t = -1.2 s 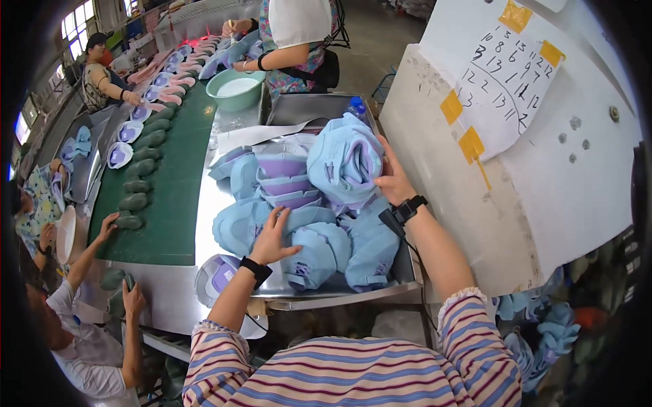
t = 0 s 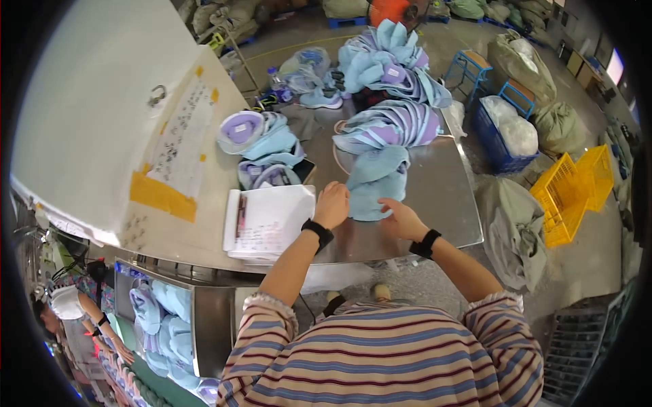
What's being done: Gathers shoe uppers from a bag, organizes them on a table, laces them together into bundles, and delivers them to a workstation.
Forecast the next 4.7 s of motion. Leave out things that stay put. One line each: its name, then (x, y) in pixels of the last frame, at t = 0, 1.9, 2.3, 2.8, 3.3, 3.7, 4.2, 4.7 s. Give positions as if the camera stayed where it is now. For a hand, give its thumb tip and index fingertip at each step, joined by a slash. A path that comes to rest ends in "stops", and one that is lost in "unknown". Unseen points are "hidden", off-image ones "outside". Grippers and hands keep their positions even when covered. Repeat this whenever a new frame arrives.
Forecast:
blue and purple shoe upper bundle: (387, 137) (409, 221) outside (534, 403) (538, 392) outside hidden hidden
left hand: (343, 201)/(346, 193) outside unknown
right hand: (383, 223)/(380, 202) (475, 98)/(466, 116) outside/(511, 390) unknown

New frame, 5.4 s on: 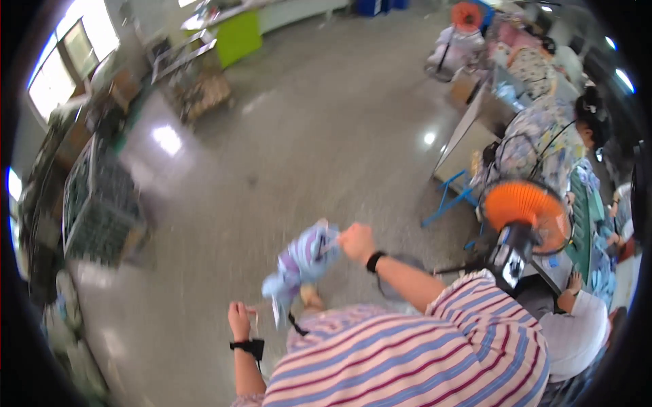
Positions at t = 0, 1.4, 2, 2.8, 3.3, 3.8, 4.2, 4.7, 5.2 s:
blue and purple shoe upper bundle: (303, 259) (529, 81) (517, 98) (517, 98) (517, 98) hidden hidden hidden hidden
pink tying lace: (254, 315) (499, 60) (468, 97) (326, 139) (336, 264) (406, 384) outside outside hidden
left hand: (240, 304)/(242, 308) (488, 60)/(491, 61) (468, 94)/(473, 97) (339, 124)/(338, 128) (362, 270)/(364, 272) (360, 391)/outside outside outside unknown
right hand: (341, 242)/(343, 242) (506, 93)/(506, 96) (414, 94)/(411, 99) (327, 165)/(330, 168) (302, 251)/(298, 252) (375, 397)/(372, 395) outside outside outside

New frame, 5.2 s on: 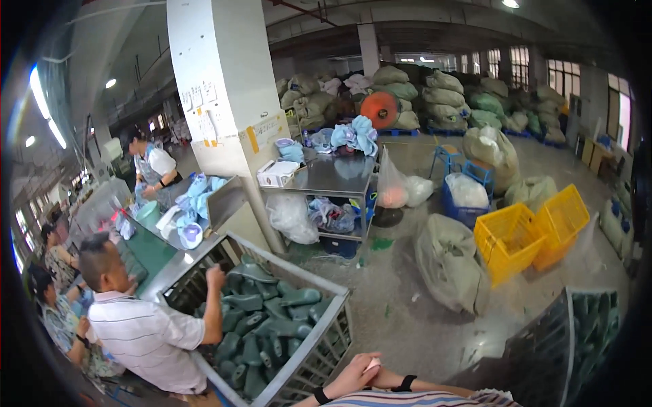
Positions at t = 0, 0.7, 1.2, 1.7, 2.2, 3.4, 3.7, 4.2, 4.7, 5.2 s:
pink tying lace: (373, 364) (376, 239) (329, 214) (313, 200) (284, 144) hidden hidden hidden hidden hidden
single shoe upper with purple lining: (191, 235) (191, 235) (191, 235) (191, 235) (191, 235) (191, 235) (191, 235) (191, 235) (196, 244) (175, 206)
left hand: (379, 368)/(378, 365) (385, 241)/(377, 239) (334, 221)/(332, 219) (312, 199)/(310, 200) (298, 191)/(294, 191) (276, 152)/(276, 154) (241, 175)/(240, 176) (205, 217)/(199, 220) (205, 235)/(201, 240) (184, 208)/(181, 205)
right hand: (360, 381)/(357, 373) (384, 241)/(377, 240) (337, 208)/(331, 207) (316, 198)/(314, 196) (285, 155)/(283, 148) (308, 188)/(306, 190) (274, 206)/(268, 207) (232, 183)/(228, 181) (235, 189)/(236, 192) (229, 196)/(230, 199)

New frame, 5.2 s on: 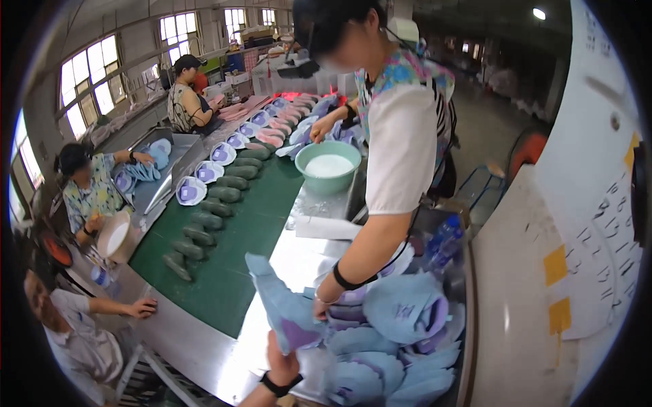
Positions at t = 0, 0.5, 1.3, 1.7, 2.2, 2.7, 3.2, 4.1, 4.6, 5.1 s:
single shoe upper with purple lining: (285, 310) (393, 305) (388, 338) stops
left hand: (291, 345)/(292, 336) (372, 352)/(378, 345) outside outside outside outside outside outside outside outside
right hand: (410, 395)/(411, 387) outside outside outside outside outside outside outside outside outside

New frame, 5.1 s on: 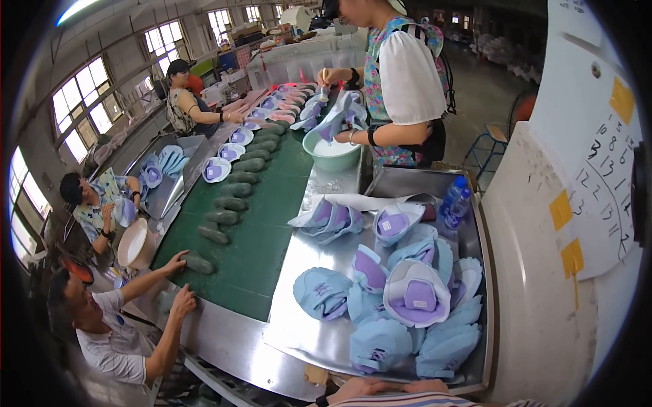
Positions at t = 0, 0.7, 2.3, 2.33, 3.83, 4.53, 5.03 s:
left hand: (383, 397)/(392, 386) (384, 394)/(383, 382) outside outside outside outside unknown
right hand: (403, 385)/(404, 381) (405, 391)/(408, 386) (401, 385)/(412, 379) (400, 385)/(411, 378) (418, 376)/(420, 375) outside unknown

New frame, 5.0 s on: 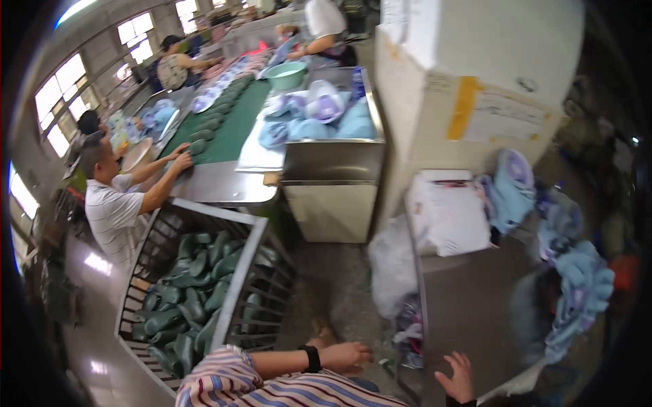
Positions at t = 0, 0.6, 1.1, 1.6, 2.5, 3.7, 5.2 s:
ring bundle of light blue shoe uppers: (579, 290) (579, 290) (581, 286) (580, 279) (492, 234) (476, 315) (492, 328)
left hand: (360, 370)/(373, 360) (434, 349)/(457, 323) (434, 354)/(452, 325) (434, 348)/(452, 325) (458, 387)/(430, 360) (433, 379)/(423, 359) (467, 389)/(483, 376)
right hand: (441, 375)/(453, 356) outside/(490, 402) (546, 320)/(569, 312) (594, 303)/(597, 307) (601, 276)/(600, 263) (500, 367)/(492, 343) (531, 352)/(521, 349)

